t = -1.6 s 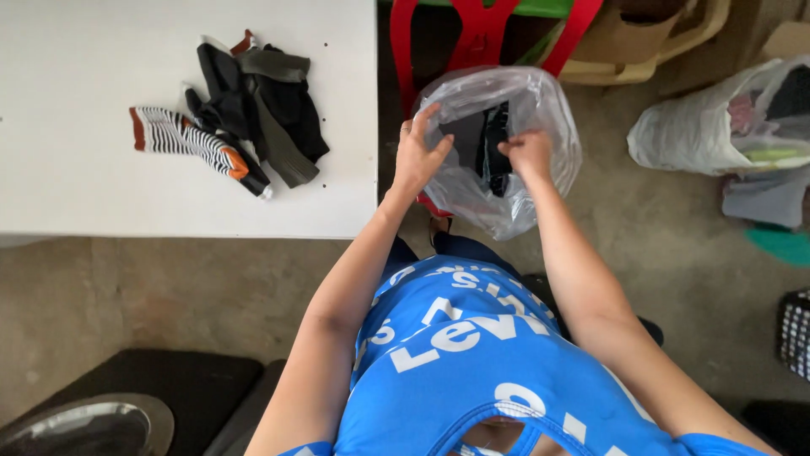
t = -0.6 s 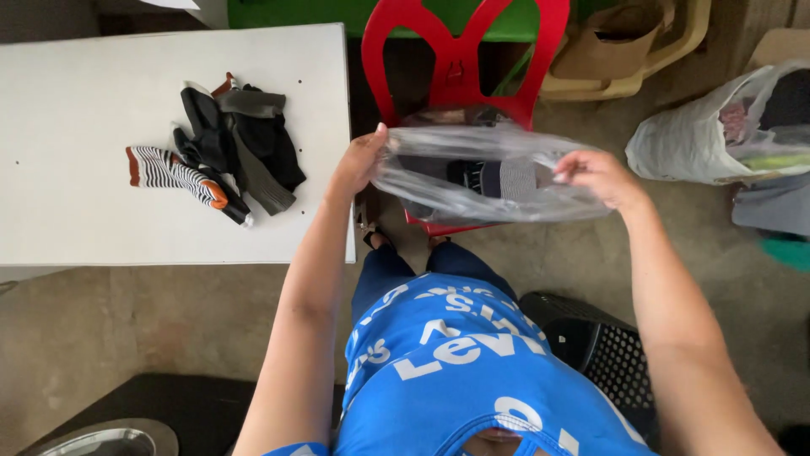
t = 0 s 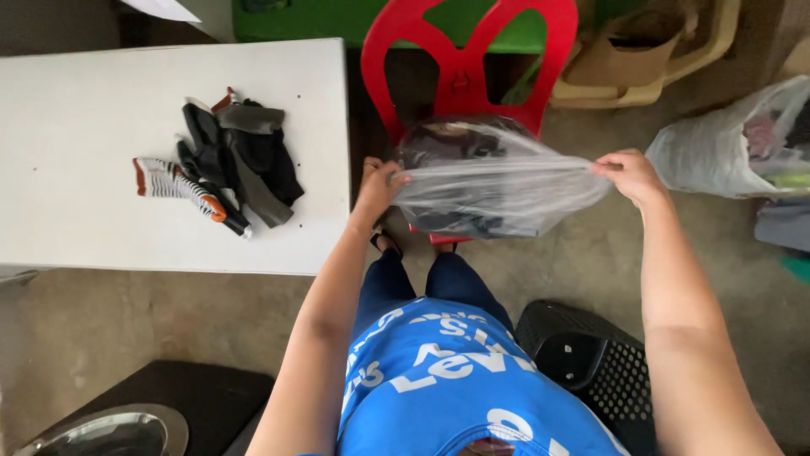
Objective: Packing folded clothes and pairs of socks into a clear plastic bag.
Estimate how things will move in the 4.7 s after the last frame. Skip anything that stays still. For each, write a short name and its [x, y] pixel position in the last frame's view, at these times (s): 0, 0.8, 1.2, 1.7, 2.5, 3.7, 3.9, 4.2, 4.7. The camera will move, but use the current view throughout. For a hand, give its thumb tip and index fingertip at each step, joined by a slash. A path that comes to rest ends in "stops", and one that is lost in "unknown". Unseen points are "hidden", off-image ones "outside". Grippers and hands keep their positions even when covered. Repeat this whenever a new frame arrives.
striped sock with orange toe: [180, 185] [180, 185] [180, 185] [180, 185] [180, 185] [41, 234] [30, 243] outside outside
black sock: hidden hidden hidden hidden hidden [103, 236] [100, 240] [64, 264] [172, 252]
left hand: [413, 180]/[402, 171] [375, 155]/[389, 169] [379, 151]/[364, 156] [456, 182]/[457, 153] [421, 193]/[438, 176] [177, 215]/[152, 181] [164, 223]/[131, 199] [211, 213]/[191, 183] [262, 201]/[252, 184]
right hand: [588, 172]/[594, 165] [577, 138]/[593, 151] [601, 120]/[600, 146] [496, 155]/[492, 144] [429, 113]/[430, 111] [256, 154]/[236, 139] [251, 161]/[232, 146] [228, 197]/[206, 174] [320, 187]/[309, 165]

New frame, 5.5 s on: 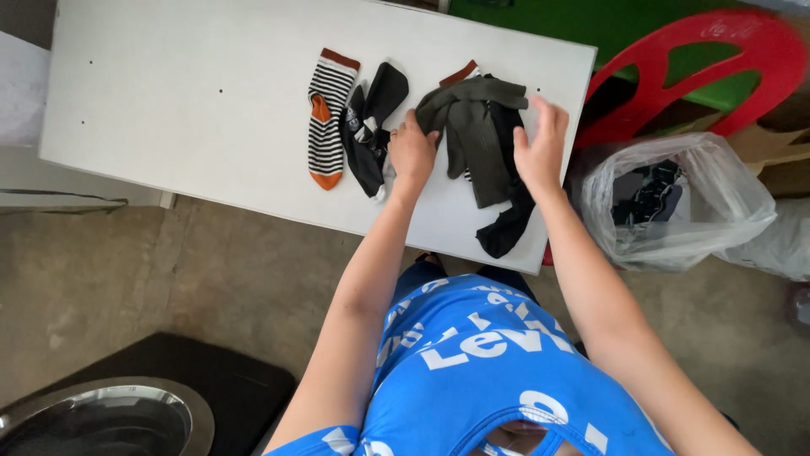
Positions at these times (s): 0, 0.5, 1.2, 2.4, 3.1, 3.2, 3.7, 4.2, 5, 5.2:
gray ribbed sock: [458, 98] [459, 99] [409, 106] [466, 163] [461, 130] [465, 134] [473, 147] [492, 132] [807, 125] outside
gray ribbed sock: [481, 152] [481, 152] [487, 142] [483, 135] [522, 100] [518, 99] [481, 129] [500, 119] outside outside
left hand: [436, 134]/[409, 108] [455, 113]/[437, 93] [428, 117]/[417, 87] [462, 131]/[476, 133] [439, 101]/[464, 98] [444, 101]/[470, 97] [469, 118]/[480, 101] [500, 129]/[478, 82] [788, 80]/[763, 52] outside/[783, 52]
right hand: [518, 130]/[526, 106] [469, 56]/[473, 56] [476, 123]/[491, 106] [504, 105]/[504, 113] [538, 97]/[518, 58] [531, 100]/[510, 55] [491, 121]/[492, 85] [515, 127]/[531, 76] [796, 177]/outside [791, 174]/[797, 117]

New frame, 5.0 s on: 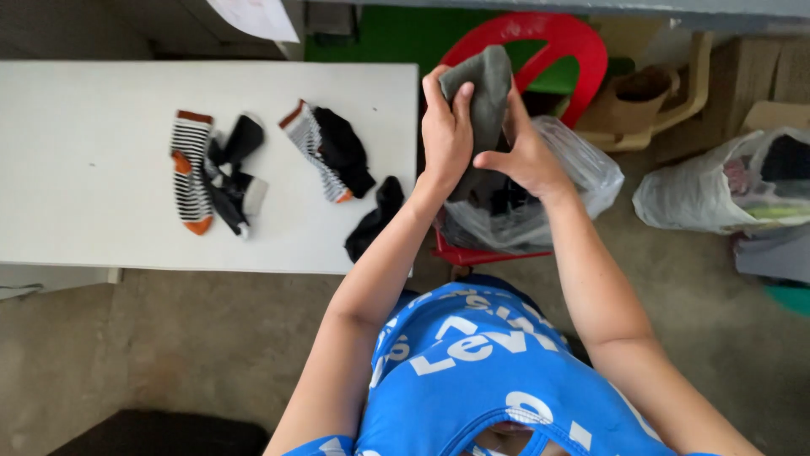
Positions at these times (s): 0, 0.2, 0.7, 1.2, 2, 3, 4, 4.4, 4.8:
clear plastic bag: [538, 190] [538, 190] [530, 168] [511, 173] [441, 176] stops
gray ribbed sock: [478, 117] [513, 103] [553, 156] [499, 178] [461, 176] hidden hidden hidden hidden
gray ribbed sock: [482, 108] [517, 96] [555, 152] [499, 174] [461, 172] hidden hidden hidden hidden
black sock: [342, 146] [342, 146] [342, 146] [342, 146] [342, 146] [349, 140] [313, 169] [327, 185] [323, 180]
black ankle sock: [357, 177] [357, 177] [357, 177] [357, 177] [357, 177] [357, 177] [357, 177] [357, 177] [355, 117]
left hand: [468, 85]/[449, 68] [499, 70]/[475, 62] [526, 182]/[513, 166] [484, 248]/[510, 241] [335, 155]/[324, 137] [306, 136]/[314, 133] [296, 206]/[291, 188] [319, 210]/[309, 200] [366, 189]/[345, 167]
right hand: [478, 157]/[503, 76] [517, 152]/[518, 106] [553, 167]/[550, 147] [503, 196]/[507, 181] [365, 142]/[363, 131] [388, 106]/[381, 121] [364, 131]/[356, 129] [387, 152]/[387, 145] [405, 127]/[390, 124]

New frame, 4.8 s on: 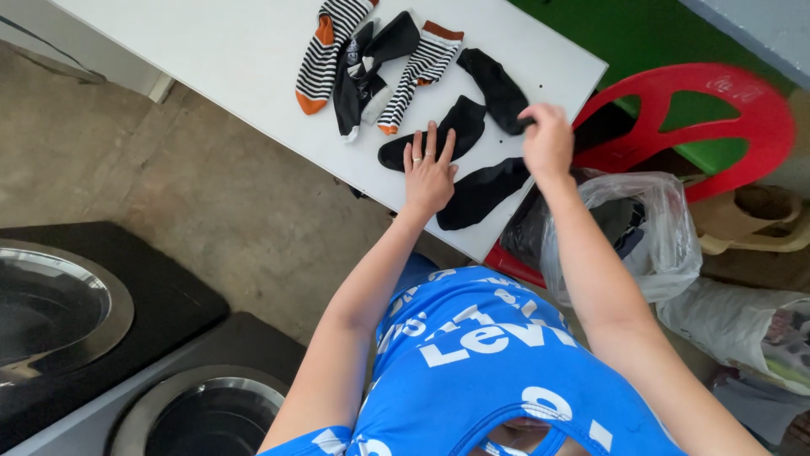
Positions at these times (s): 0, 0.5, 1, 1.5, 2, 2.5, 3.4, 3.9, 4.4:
black sock: [481, 195] [481, 195] [481, 195] [481, 195] [481, 195] [491, 168] [476, 144] [500, 134] [510, 145]
black sock: [437, 137] [444, 122] stops
black ankle sock: [496, 91] [544, 126] [511, 124] [513, 98] [528, 66] stops
left hand: [457, 164]/[453, 132] [512, 110]/[503, 61] [487, 111]/[496, 108] [472, 131]/[466, 109] [452, 130]/[450, 122] [469, 161]/[471, 154] [436, 131]/[437, 119] [463, 127]/[471, 129] [495, 142]/[495, 128]
right hand: [535, 128]/[523, 117] [572, 114]/[566, 101] [546, 101]/[537, 96] [546, 61]/[545, 58] [560, 97]/[577, 84] [541, 161]/[541, 143] [518, 132]/[526, 132] [540, 119]/[536, 110] [545, 128]/[541, 119]

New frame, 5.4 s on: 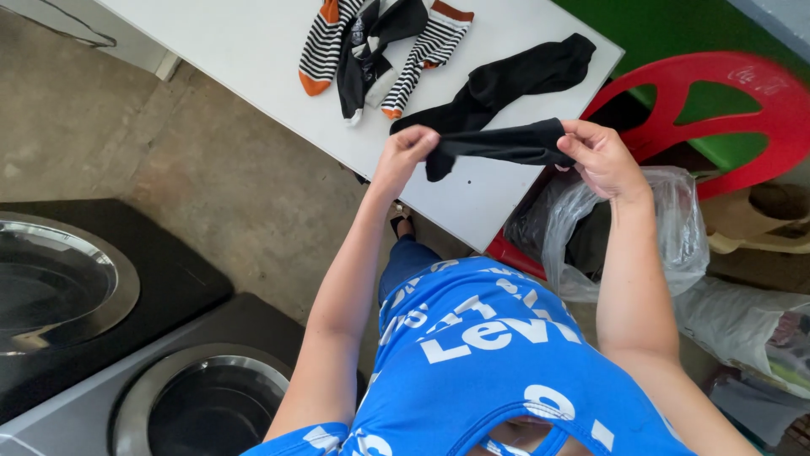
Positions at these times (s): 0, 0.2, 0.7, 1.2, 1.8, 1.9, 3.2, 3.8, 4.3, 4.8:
clear plastic bag: [620, 234] [620, 234] [620, 234] [620, 234] [620, 234] [620, 234] [620, 234] [616, 218] [615, 227] [615, 227]
striped sock with orange toe: [328, 30] [328, 30] [328, 30] [328, 30] [328, 30] [328, 30] [328, 30] [328, 30] [328, 30] [321, 12]
striped sock with orange toe: [427, 54] [427, 54] [427, 54] [427, 54] [427, 54] [427, 54] [427, 54] [427, 54] [427, 54] [409, 66]
black sock: [496, 144] [490, 158] [490, 169] [485, 163] [487, 171] [487, 171] [642, 188] [570, 210] hidden hidden
black sock: [443, 118] [443, 118] [443, 118] [433, 125] [446, 139] [465, 131] outside [682, 213] hidden hidden
left hand: [442, 143]/[442, 151] [431, 134]/[432, 140] [447, 165]/[445, 160] [419, 146]/[413, 114] [416, 174]/[437, 125] [429, 173]/[453, 122] [630, 214]/[632, 176] [581, 156]/[573, 141] [413, 105]/[420, 88] [311, 13]/[304, 6]
right hand: [561, 139]/[553, 126] [561, 151]/[556, 138] [539, 152]/[543, 136] [517, 153]/[536, 133] [493, 120]/[496, 87] [503, 116]/[493, 100] [648, 201]/[639, 183] [573, 216]/[588, 195] [465, 127]/[464, 104] [421, 58]/[446, 55]

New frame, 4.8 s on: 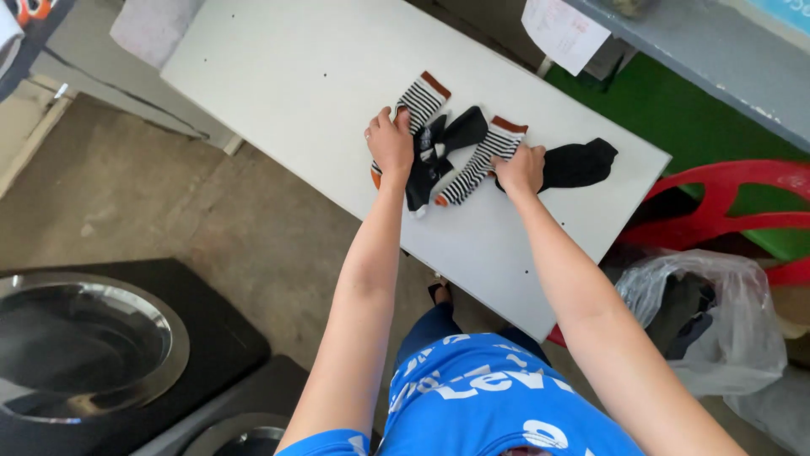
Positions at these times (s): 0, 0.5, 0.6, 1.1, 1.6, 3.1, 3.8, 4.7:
striped sock with orange toe: [408, 117] [417, 124] [448, 136] [709, 267] outside hidden [746, 341] [746, 341]
striped sock with orange toe: [485, 158] [526, 157] [539, 181] [703, 247] outside hidden [746, 334] [746, 334]
black sock with white logo and toe: [421, 167] [421, 167] [421, 167] [421, 167] [421, 167] [421, 167] [427, 127] [533, 244]
black sock with gray cuff: [456, 137] [456, 137] [456, 137] [456, 137] [456, 137] [456, 137] [468, 114] [499, 221]
left hand: [394, 114]/[388, 107] [406, 114]/[408, 102] [433, 124]/[437, 106] [673, 268]/[672, 229] outside/[804, 267] [706, 292]/[720, 278] [414, 169]/[403, 160] [493, 187]/[511, 192]
right hand: [493, 148]/[517, 144] [542, 152]/[533, 134] [559, 163]/[549, 141] [704, 237]/[721, 222] outside [724, 289]/[744, 267] [457, 177]/[450, 157] [577, 204]/[546, 211]

